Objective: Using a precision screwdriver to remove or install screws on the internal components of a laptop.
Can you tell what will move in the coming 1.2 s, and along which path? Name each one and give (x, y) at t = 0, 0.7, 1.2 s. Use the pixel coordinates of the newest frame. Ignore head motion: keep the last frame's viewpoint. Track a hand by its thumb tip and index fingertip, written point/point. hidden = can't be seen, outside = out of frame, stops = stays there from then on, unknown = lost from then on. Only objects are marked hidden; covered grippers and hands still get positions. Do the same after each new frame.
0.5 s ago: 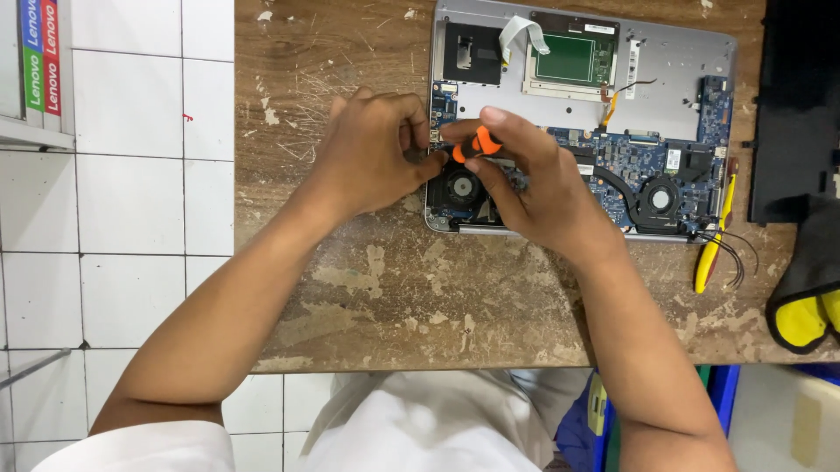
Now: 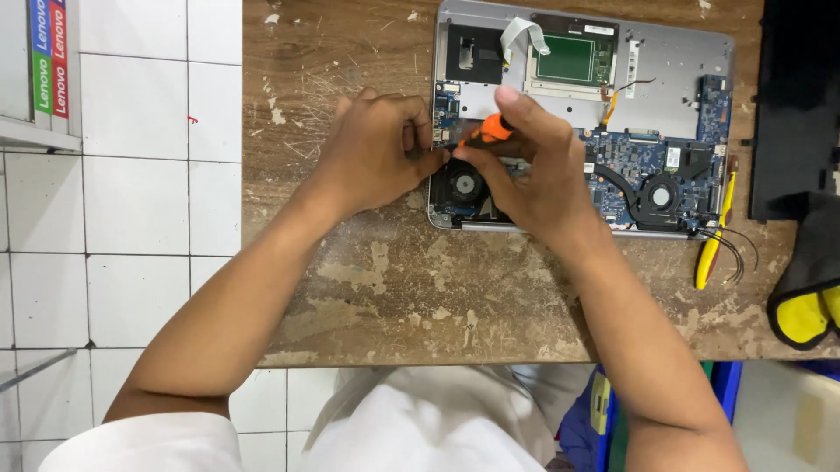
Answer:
orange and black precision screwdriver: (487, 132) (640, 105) (761, 181)
left hand: (444, 162)/(424, 159) (481, 178)/(490, 153) (555, 272)/(602, 282)
right hand: (459, 153)/(487, 116) (561, 125)/(735, 85) (752, 202)/(778, 192)

